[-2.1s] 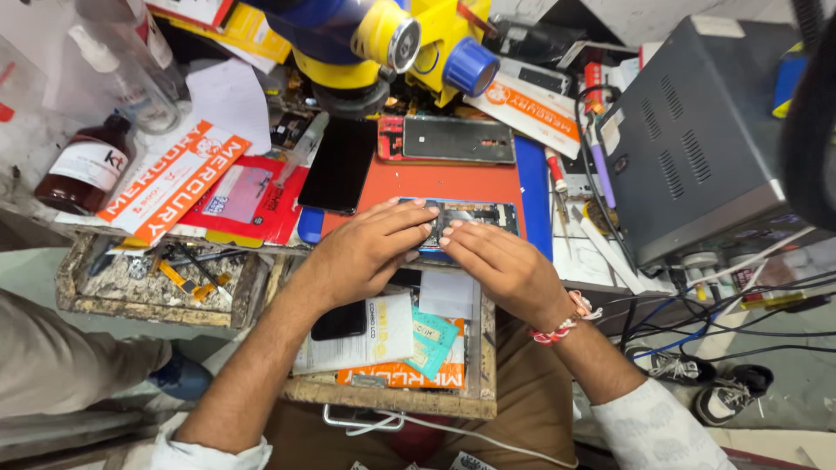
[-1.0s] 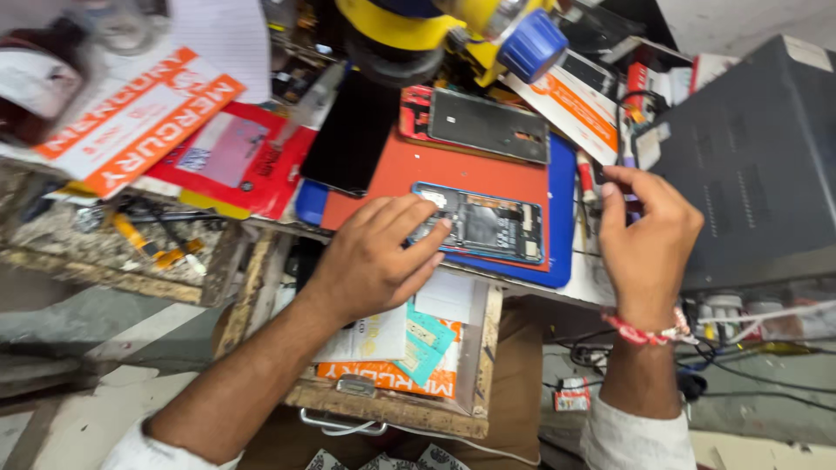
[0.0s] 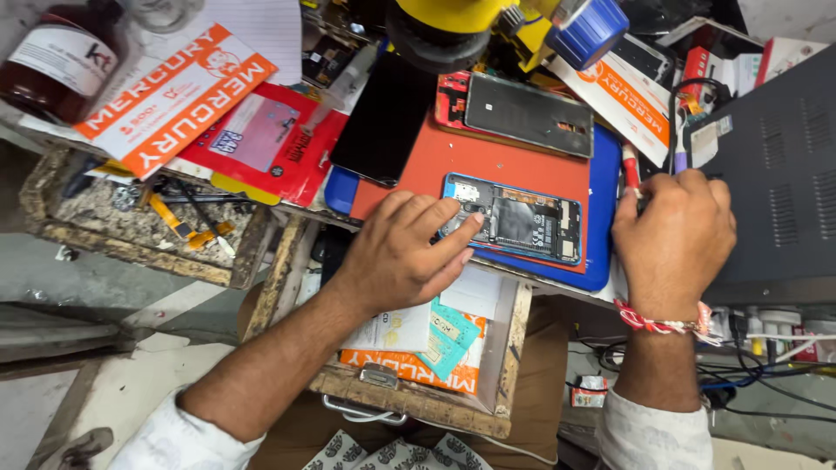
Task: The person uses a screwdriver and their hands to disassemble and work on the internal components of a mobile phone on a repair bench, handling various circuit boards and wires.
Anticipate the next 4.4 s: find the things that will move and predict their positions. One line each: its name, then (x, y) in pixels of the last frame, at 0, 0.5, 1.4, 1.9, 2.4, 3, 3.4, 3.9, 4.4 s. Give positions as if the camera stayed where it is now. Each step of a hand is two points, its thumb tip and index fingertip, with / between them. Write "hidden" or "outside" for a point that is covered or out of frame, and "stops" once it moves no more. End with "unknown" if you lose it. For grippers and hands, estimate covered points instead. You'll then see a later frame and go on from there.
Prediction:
red and white screwdriver: (631, 171) (631, 171) (631, 171) (631, 171) (631, 171) (631, 171) (660, 182) (674, 234) (660, 265)
black motherboard cover plate with film flap: (489, 213) (489, 213) (490, 217) (479, 198) (536, 198) (590, 198) stops
left hand: (466, 255)/(475, 219) (465, 259)/(476, 221) (465, 250)/(454, 199) (467, 243)/(445, 200) (463, 243)/(443, 202) (418, 181)/(412, 169) (446, 158)/(433, 150) (442, 150)/(438, 134) (457, 299)/(440, 307)
right hand: (632, 199)/(649, 198) (623, 196)/(649, 194) (509, 219)/(526, 207) (483, 176)/(488, 164) (635, 177)/(643, 166) (628, 189)/(648, 194) (667, 185)/(679, 195) (705, 227)/(727, 223) (616, 270)/(759, 253)

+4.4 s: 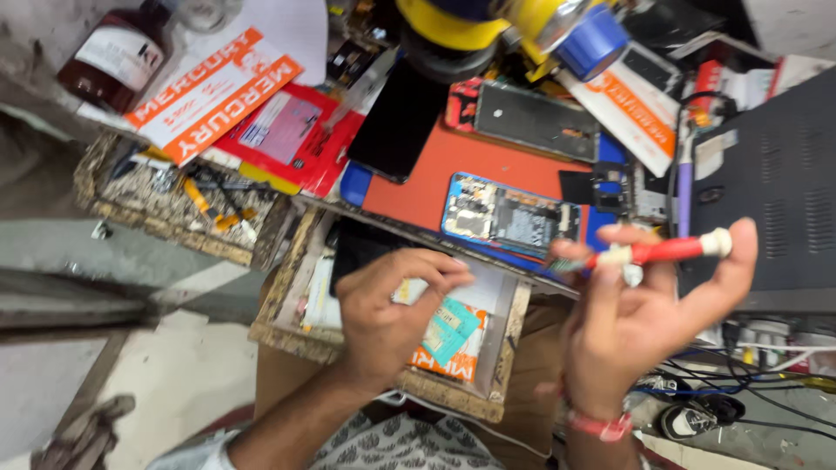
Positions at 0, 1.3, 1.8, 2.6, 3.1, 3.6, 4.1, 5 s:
red and white screwdriver: (649, 252) (577, 272) (525, 161) (521, 156) (517, 157) (531, 154) (531, 160) (528, 153)
left hand: (460, 272)/(444, 278) (473, 265)/(461, 264) (473, 198)/(442, 181) (442, 206)/(443, 175) (438, 210)/(445, 177) (454, 201)/(446, 174) (463, 195)/(444, 179) (442, 211)/(455, 174)
right hand: (608, 252)/(740, 242) (539, 260)/(648, 277) (502, 172)/(578, 145) (501, 169)/(573, 134) (499, 170)/(567, 133) (511, 168)/(596, 132) (509, 174)/(598, 139) (508, 169)/(587, 134)

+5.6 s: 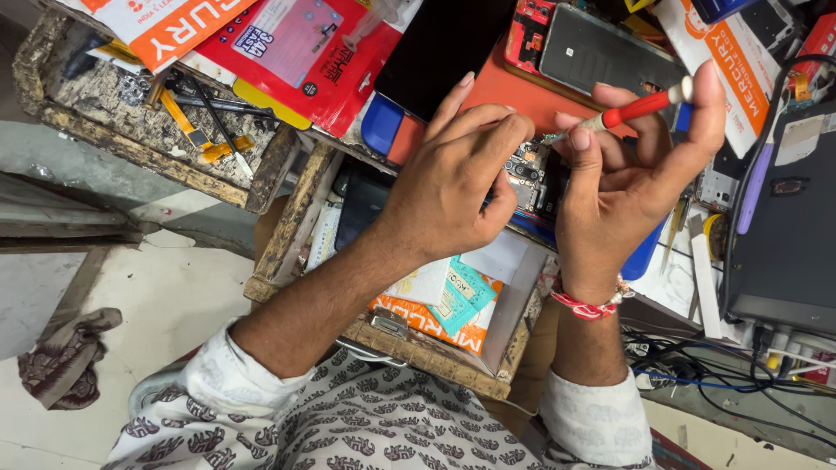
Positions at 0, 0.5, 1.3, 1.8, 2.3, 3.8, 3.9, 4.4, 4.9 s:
red and white screwdriver: (619, 115) (588, 116) (591, 109) (588, 111) (592, 109) (589, 114) (590, 114) (645, 109) (645, 458)
left hand: (498, 173)/(526, 124) (496, 174)/(522, 126) (497, 170)/(523, 118) (494, 172)/(520, 125) (495, 171)/(519, 123) (495, 184)/(521, 127) (495, 181)/(522, 127) (493, 189)/(526, 139) (492, 191)/(525, 142)
right hand: (585, 137)/(701, 98) (566, 125)/(645, 86) (594, 103)/(638, 74) (600, 123)/(623, 85) (599, 121)/(625, 92) (562, 127)/(638, 82) (565, 128)/(642, 88) (591, 141)/(675, 116) (636, 387)/(663, 426)

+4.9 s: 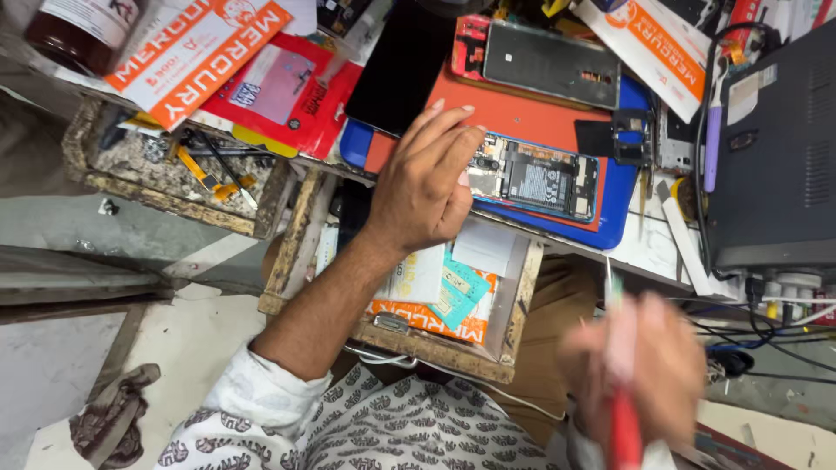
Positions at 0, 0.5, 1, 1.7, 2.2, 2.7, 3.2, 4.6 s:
red and white screwdriver: (622, 385) (492, 313) (526, 325) (689, 122) (675, 125) (643, 179) (710, 239) (549, 194)
black motherboard cover plate with film flap: (618, 137) (618, 137) (618, 137) (618, 137) (618, 137) (607, 142) (637, 153) (502, 167)
left hand: (459, 179)/(479, 131) (445, 157)/(459, 104) (448, 162)/(455, 108) (459, 152)/(465, 95) (459, 151)/(461, 97) (471, 153)/(488, 112) (505, 170)/(509, 118) (459, 187)/(452, 154)
right hand: (605, 324)/(632, 353) (492, 324)/(495, 292) (551, 290)/(544, 293) (681, 131)/(684, 116) (669, 134)/(666, 109) (639, 186)/(636, 148) (679, 179)/(684, 168) (499, 197)/(502, 138)

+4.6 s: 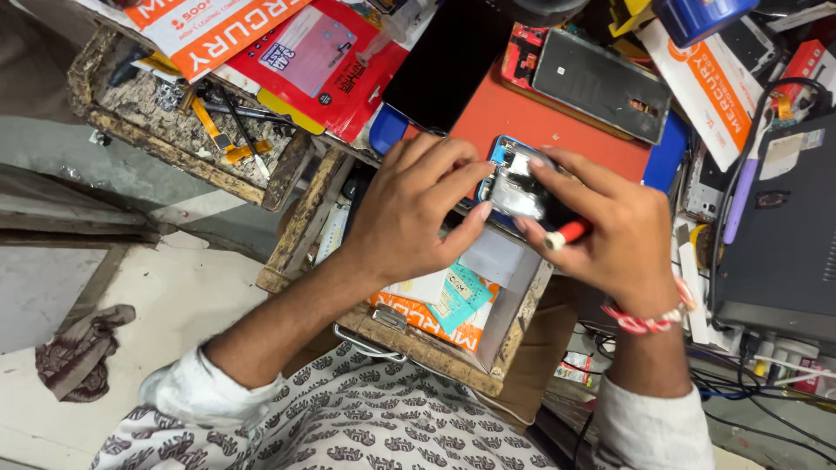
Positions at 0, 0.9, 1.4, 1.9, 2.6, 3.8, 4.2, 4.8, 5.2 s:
red and white screwdriver: (572, 231) (559, 206) (556, 210) (550, 206) (554, 204) (571, 209) (582, 209) (528, 283) (612, 292)
left hand: (483, 207)/(482, 171) (481, 197)/(490, 172) (482, 204)/(492, 174) (491, 203)/(489, 178) (499, 199)/(513, 166) (512, 204)/(536, 118) (516, 202)/(531, 112) (513, 200)/(530, 109) (509, 200)/(533, 161)
right hand: (520, 223)/(536, 164) (512, 212)/(523, 157) (522, 216)/(519, 169) (543, 214)/(522, 174) (546, 208)/(523, 176) (531, 209)/(579, 149) (542, 204)/(583, 153) (536, 258)/(529, 209) (572, 243)/(590, 208)

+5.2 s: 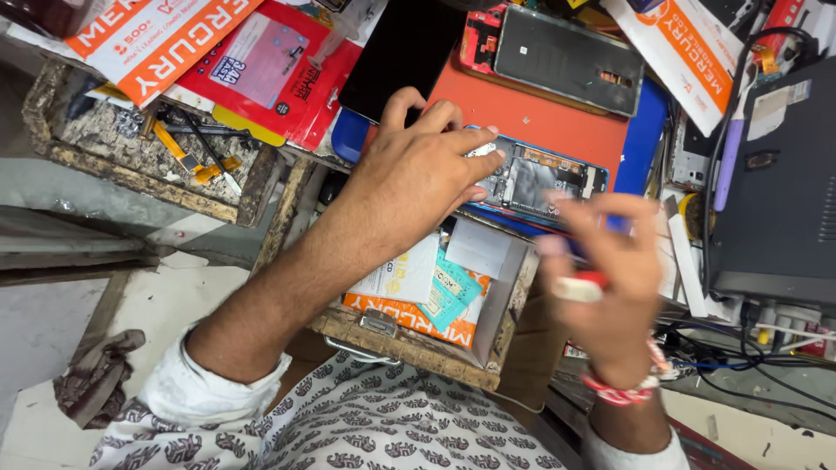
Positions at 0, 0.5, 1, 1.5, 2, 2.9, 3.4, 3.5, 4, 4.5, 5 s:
red and white screwdriver: (590, 282) (514, 266) (510, 278) (528, 290) (557, 336) (567, 281) (544, 248) (550, 235) (599, 230) (715, 204) (686, 194)
left hand: (482, 198)/(501, 157) (482, 193)/(498, 158) (485, 204)/(502, 149) (488, 205)/(501, 159) (496, 201)/(504, 163) (492, 202)/(503, 166) (481, 207)/(496, 160) (481, 210)/(493, 162) (476, 206)/(483, 171) (462, 109)/(458, 100) (481, 113)/(484, 112)
right hand: (548, 235)/(559, 199) (503, 249)/(500, 205) (497, 250)/(498, 201) (518, 271)/(520, 209) (539, 293)/(552, 252) (539, 245)/(543, 214) (506, 218)/(516, 196) (506, 216)/(514, 197) (552, 205)/(556, 183) (767, 188)/(708, 184) (707, 191)/(703, 174)

